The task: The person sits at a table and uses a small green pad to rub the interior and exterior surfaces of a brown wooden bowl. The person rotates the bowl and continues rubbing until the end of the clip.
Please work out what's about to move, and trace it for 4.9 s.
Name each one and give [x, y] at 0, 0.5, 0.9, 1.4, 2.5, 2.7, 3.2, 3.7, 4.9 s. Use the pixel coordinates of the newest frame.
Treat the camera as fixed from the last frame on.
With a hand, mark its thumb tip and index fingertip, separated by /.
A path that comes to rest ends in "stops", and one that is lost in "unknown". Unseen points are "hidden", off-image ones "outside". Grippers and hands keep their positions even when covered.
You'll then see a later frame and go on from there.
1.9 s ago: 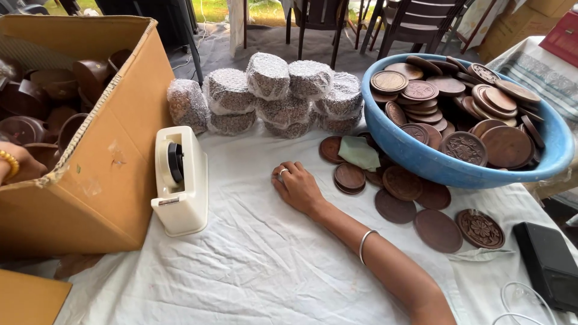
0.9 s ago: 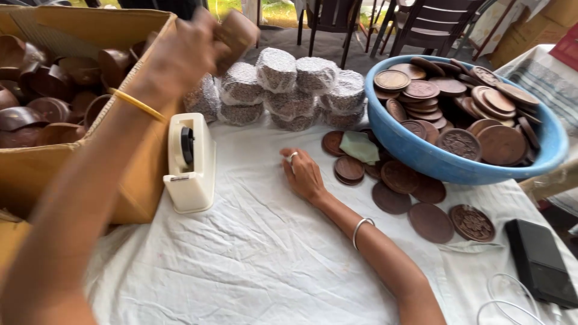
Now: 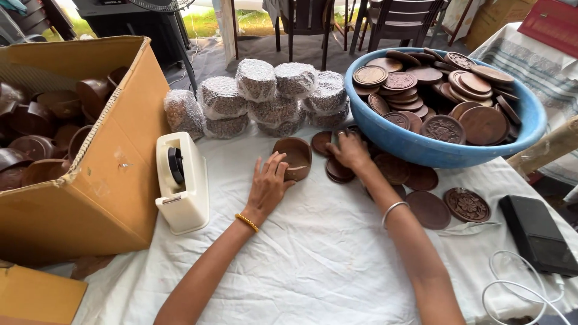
brown wooden bowl: [292, 158] [290, 161] [287, 164] [277, 164] [286, 171] [286, 170] [284, 169] [293, 176] [299, 176]
small green pad: [344, 138] [334, 128] [293, 144] [285, 155] [296, 153] [296, 152] [294, 153] [297, 158] [303, 153]
left hand: [294, 182]/[286, 165] [301, 189]/[295, 172] [300, 187]/[283, 172] [291, 178]/[267, 168] [296, 187]/[273, 179] [298, 188]/[276, 177] [288, 181]/[271, 173] [299, 193]/[281, 180] [305, 195]/[285, 175]
right hand: [328, 146]/[340, 132] [330, 132]/[339, 128] [296, 148]/[302, 142] [296, 163]/[288, 145] [298, 155]/[294, 143] [298, 156]/[294, 143] [295, 158]/[294, 141] [302, 161]/[296, 149] [302, 159]/[302, 152]

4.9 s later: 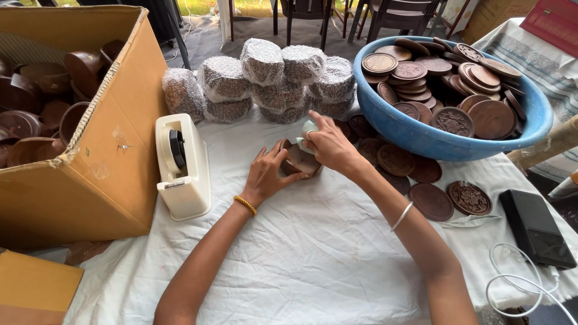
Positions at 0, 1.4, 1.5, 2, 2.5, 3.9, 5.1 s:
brown wooden bowl: [301, 160] [290, 164] [289, 163] [295, 162] [292, 163] [296, 163] [301, 165]
small green pad: [306, 135] [290, 160] [292, 156] [297, 161] [293, 151] stops
left hand: [306, 178]/[287, 158] [303, 185]/[285, 138] [302, 182]/[282, 141] [303, 184]/[284, 137] [304, 182]/[284, 138] [305, 187]/[285, 140] [314, 183]/[285, 148]
right hand: [305, 142]/[304, 135] [297, 167]/[287, 159] [296, 160]/[288, 152] [304, 172]/[290, 166] [302, 153]/[299, 150] [296, 155]/[294, 146] [295, 152]/[295, 144]

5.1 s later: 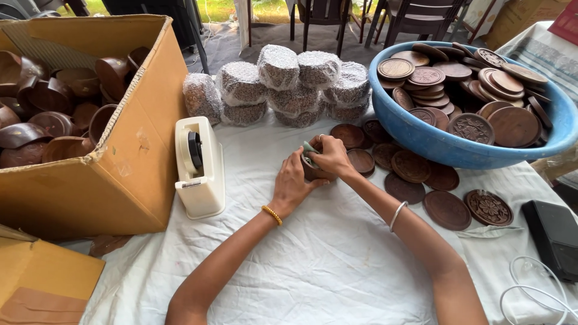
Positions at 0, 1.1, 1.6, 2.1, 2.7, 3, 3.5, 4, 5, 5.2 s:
small green pad: [309, 153] [310, 160] [308, 155] [311, 175] [308, 162] [308, 162] [317, 167] [310, 149] [320, 152] [312, 160]
left hand: [328, 185]/[300, 149] [328, 184]/[290, 139] [331, 184]/[299, 154] [323, 195]/[302, 140] [328, 182]/[297, 140] [326, 186]/[303, 142] [326, 188]/[303, 142] [323, 186]/[301, 142] [322, 190]/[304, 146] [323, 190]/[299, 137]
right hand: [310, 154]/[310, 146] [316, 162]/[310, 155] [309, 160]/[309, 154] [323, 176]/[311, 170] [321, 166]/[310, 159] [317, 167]/[306, 162] [326, 171]/[312, 169] [323, 155]/[319, 151] [333, 156]/[331, 155] [330, 162]/[314, 160]

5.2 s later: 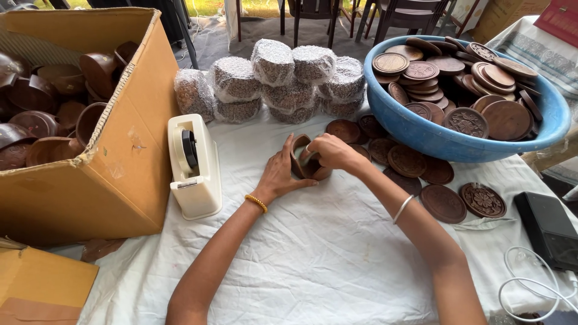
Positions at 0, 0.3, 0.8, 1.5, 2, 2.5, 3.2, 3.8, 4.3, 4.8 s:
small green pad: [305, 156] [306, 156] [304, 158] [305, 159] [308, 168] [306, 164] [306, 151] [308, 160] [307, 166] [316, 173]
right hand: [323, 158]/[308, 156] [320, 160]/[308, 156] [317, 158]/[310, 155] [314, 163]/[304, 157] [318, 166]/[311, 161] [317, 165]/[307, 161] [317, 157]/[307, 151] [318, 165]/[312, 159] [305, 163]/[300, 154] [306, 160]/[301, 154]

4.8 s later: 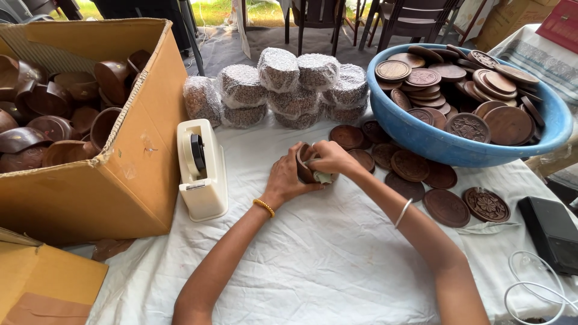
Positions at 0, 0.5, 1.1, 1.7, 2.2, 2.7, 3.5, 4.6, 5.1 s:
small green pad: [322, 177] [338, 175] [313, 158] [303, 156] [301, 172] [309, 160] [303, 165] [302, 165] [303, 161]
left hand: [324, 193]/[303, 143] [320, 190]/[305, 143] [325, 179]/[295, 146] [321, 180]/[293, 150] [323, 192]/[301, 146] [322, 190]/[292, 144] stops
right hand: [312, 163]/[307, 157] [323, 168]/[310, 163] [322, 161]/[310, 156] [304, 157]/[299, 153] [308, 172]/[301, 163] [314, 154]/[312, 147] [311, 166]/[299, 161] [313, 160]/[305, 153] [312, 158]/[303, 153]

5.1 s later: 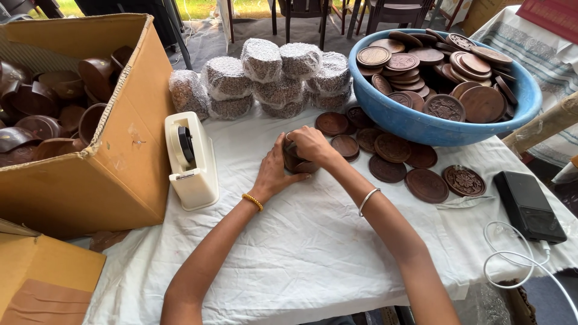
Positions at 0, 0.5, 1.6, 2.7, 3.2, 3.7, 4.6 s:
brown wooden bowl: [300, 155] [300, 155] [305, 151] [308, 149] [313, 153] [306, 152] [302, 153]
small green pad: [292, 151] hidden [299, 144] [308, 147] [308, 147] [296, 146] [298, 149]
left hand: [309, 178]/[282, 131] [309, 179]/[284, 132] [307, 167]/[289, 139] [301, 169]/[287, 137] [303, 165]/[289, 147] [305, 172]/[288, 133] [310, 180]/[282, 127]
right hand: [301, 148]/[291, 143] [305, 144]/[306, 140] [311, 145]/[297, 139] [317, 150]/[304, 144] [317, 146]/[305, 145] [304, 147]/[297, 142] [307, 149]/[301, 143]

